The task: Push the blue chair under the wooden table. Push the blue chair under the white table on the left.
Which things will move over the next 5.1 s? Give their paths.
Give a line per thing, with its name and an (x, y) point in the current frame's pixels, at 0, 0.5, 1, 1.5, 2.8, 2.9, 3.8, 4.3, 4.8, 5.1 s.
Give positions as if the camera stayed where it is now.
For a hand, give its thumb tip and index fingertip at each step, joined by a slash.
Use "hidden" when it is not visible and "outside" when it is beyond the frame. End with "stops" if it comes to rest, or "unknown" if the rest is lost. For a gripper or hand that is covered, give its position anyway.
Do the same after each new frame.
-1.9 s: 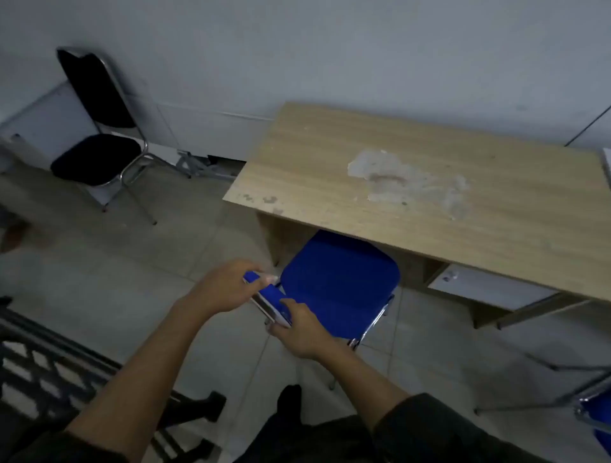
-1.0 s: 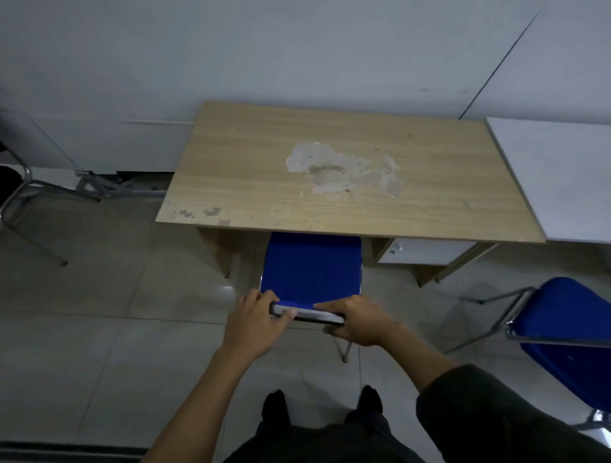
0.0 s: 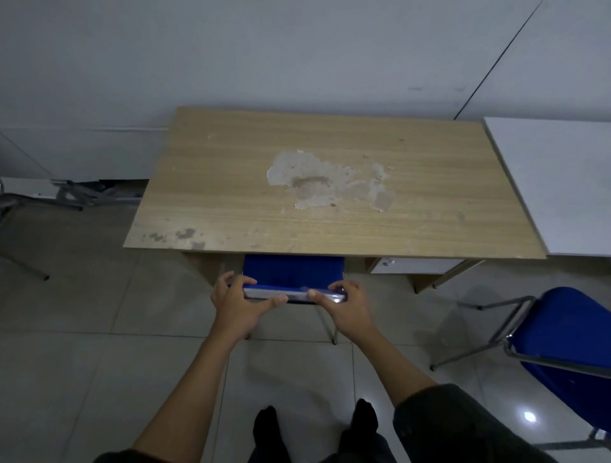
blue padded chair with chrome frame: (293, 275) (289, 258) (296, 268) (269, 260) stops
blue padded chair with chrome frame: (567, 348) (567, 348) (567, 348) (567, 348) outside outside outside outside outside outside
left hand: (283, 297)/(258, 286) (279, 266)/(255, 259) (295, 279)/(281, 266) (505, 342)/(506, 332) outside outside outside outside outside outside
right hand: (310, 292)/(327, 291) (307, 260)/(324, 269) (316, 272)/(325, 265) (508, 334)/(501, 324) outside outside outside outside outside outside

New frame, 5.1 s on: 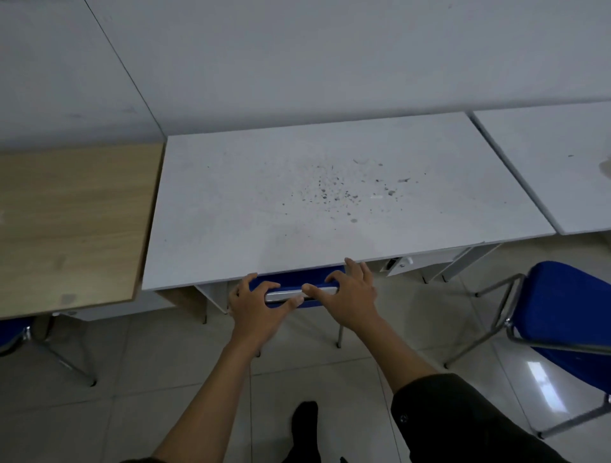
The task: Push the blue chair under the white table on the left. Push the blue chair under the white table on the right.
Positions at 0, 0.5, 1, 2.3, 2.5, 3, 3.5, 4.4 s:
blue padded chair with chrome frame: (296, 286) (315, 273) (278, 280) stops
blue padded chair with chrome frame: (567, 323) (567, 323) (567, 323) (596, 330) (597, 317) (600, 291) (609, 277) (608, 274)
left hand: (301, 298)/(282, 288) (304, 282)/(284, 274) (457, 299)/(450, 301) outside outside outside outside outside
right hand: (307, 286)/(325, 285) (328, 268)/(338, 263) (469, 307)/(469, 295) outside outside outside outside outside

